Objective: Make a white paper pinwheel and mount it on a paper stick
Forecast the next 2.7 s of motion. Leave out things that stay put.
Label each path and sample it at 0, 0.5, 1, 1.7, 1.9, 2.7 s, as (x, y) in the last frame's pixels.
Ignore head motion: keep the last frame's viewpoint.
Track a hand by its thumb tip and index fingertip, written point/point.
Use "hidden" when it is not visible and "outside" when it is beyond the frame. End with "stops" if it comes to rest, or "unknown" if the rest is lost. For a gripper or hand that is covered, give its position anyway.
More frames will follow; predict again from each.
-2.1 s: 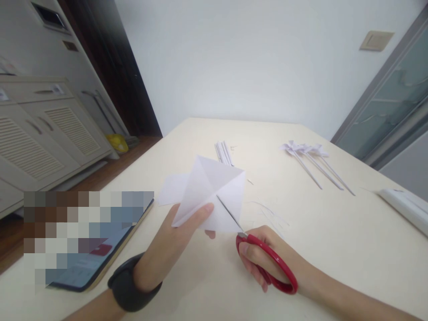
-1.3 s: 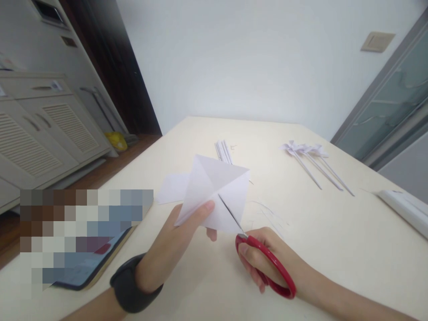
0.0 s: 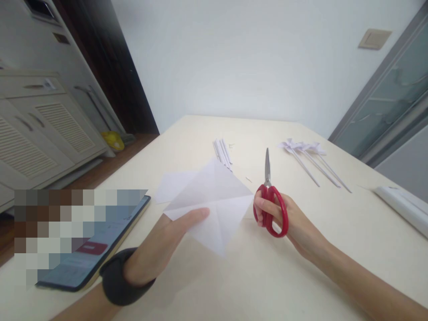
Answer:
creased white paper square: (215, 204) (227, 221) (235, 200) (236, 190) (228, 196) (212, 175)
red-handled scissors: (268, 191) (268, 194) (277, 187) (276, 193) (272, 198) (273, 198)
left hand: (213, 209)/(216, 219) (222, 220)/(226, 200) (230, 225)/(229, 228) (236, 226)/(233, 231) (236, 232)/(233, 248) (217, 209)/(210, 233)
right hand: (260, 200)/(262, 211) (257, 210)/(261, 213) (264, 195)/(267, 207) (263, 200)/(266, 214) (258, 207)/(261, 223) (264, 206)/(256, 221)

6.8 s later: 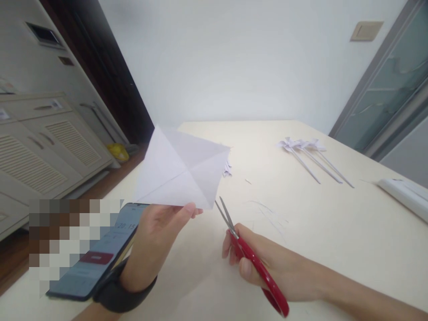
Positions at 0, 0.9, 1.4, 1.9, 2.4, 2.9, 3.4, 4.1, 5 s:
creased white paper square: (187, 170) (201, 178) (203, 179) (205, 182) (203, 180) (205, 180) (205, 181) (208, 183) (208, 184)
left hand: (194, 205)/(198, 215) (207, 217)/(214, 227) (207, 217)/(214, 228) (211, 220)/(215, 230) (210, 220)/(216, 226) (211, 218)/(218, 222) (212, 216)/(214, 231) (212, 218)/(214, 232) (211, 219)/(212, 237)
right hand: (235, 274)/(229, 261) (234, 267)/(226, 262) (233, 266)/(225, 263) (235, 257)/(228, 265) (233, 253)/(232, 263) (231, 256)/(234, 263) (231, 252)/(231, 263) (231, 257)/(232, 265) (231, 252)/(231, 263)

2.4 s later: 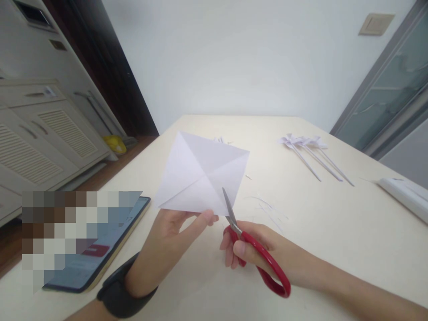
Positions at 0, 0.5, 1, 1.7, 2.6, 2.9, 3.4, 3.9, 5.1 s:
creased white paper square: (204, 173) (206, 173) (206, 174) (209, 176) (209, 177) (209, 176) (209, 177) (202, 180) (202, 185)
left hand: (211, 214)/(217, 221) (212, 212)/(218, 217) (213, 210)/(215, 225) (213, 213)/(215, 227) (212, 213)/(212, 231) (211, 213)/(213, 229) (213, 213)/(214, 227) (212, 213)/(213, 229) (210, 209)/(203, 230)
right hand: (234, 248)/(232, 258) (232, 251)/(234, 258) (232, 247)/(231, 258) (232, 252)/(232, 260) (232, 247)/(232, 258) (233, 247)/(234, 259) (233, 247)/(239, 259) (231, 240)/(246, 260) (236, 245)/(242, 265)

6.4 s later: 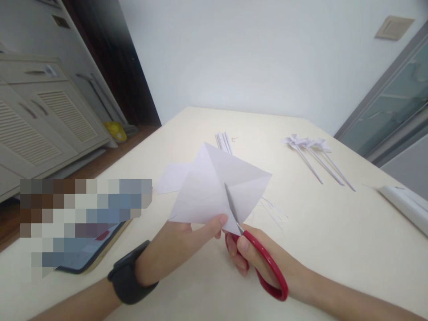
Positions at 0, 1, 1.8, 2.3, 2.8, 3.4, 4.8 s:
creased white paper square: (219, 185) (219, 185) (218, 186) (218, 186) (216, 183) (190, 175) (234, 192)
red-handled scissors: (243, 235) (242, 233) (242, 233) (242, 234) (242, 233) (247, 212) (272, 194)
right hand: (235, 242)/(241, 265) (236, 236)/(243, 261) (235, 235)/(248, 261) (233, 237)/(247, 262) (232, 240)/(239, 261) (241, 221)/(250, 240) (256, 203)/(257, 208)

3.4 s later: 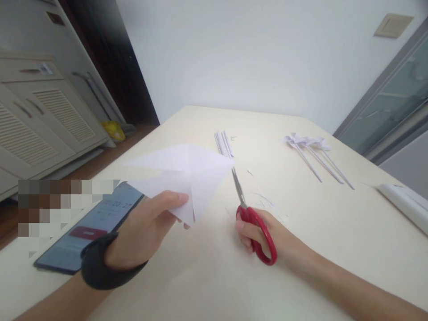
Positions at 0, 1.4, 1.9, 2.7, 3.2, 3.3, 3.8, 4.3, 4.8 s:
creased white paper square: (188, 174) (232, 191) (232, 187) (198, 162) (203, 166) stops
red-handled scissors: (245, 211) (271, 192) (275, 196) (247, 219) (240, 229) stops
left hand: (191, 194)/(188, 212) (227, 220)/(219, 248) (234, 226)/(232, 246) (214, 200)/(204, 234) (217, 208)/(216, 234) (217, 209)/(218, 233) (218, 210)/(219, 235) stops
right hand: (240, 220)/(249, 239) (255, 202)/(256, 207) (256, 205)/(255, 208) (246, 258)/(230, 235) unknown

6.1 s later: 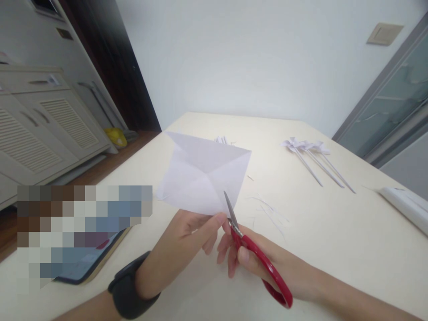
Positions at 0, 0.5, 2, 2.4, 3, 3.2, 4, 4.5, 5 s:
creased white paper square: (207, 173) (209, 174) (211, 174) (210, 173) (206, 176) (206, 175) (205, 176) (204, 179) (216, 185)
left hand: (219, 218)/(223, 240) (221, 218)/(222, 242) (221, 217)/(218, 246) (222, 216)/(219, 244) (208, 204)/(198, 230) (209, 204)/(198, 232) (210, 204)/(197, 231) (208, 207)/(198, 233) (219, 216)/(210, 244)
right hand: (240, 252)/(232, 259) (234, 256)/(229, 261) (235, 253)/(230, 264) (234, 250)/(232, 266) (232, 249)/(238, 271) (233, 248)/(238, 270) (235, 247)/(233, 270) (242, 256)/(239, 277) (245, 248)/(238, 277)

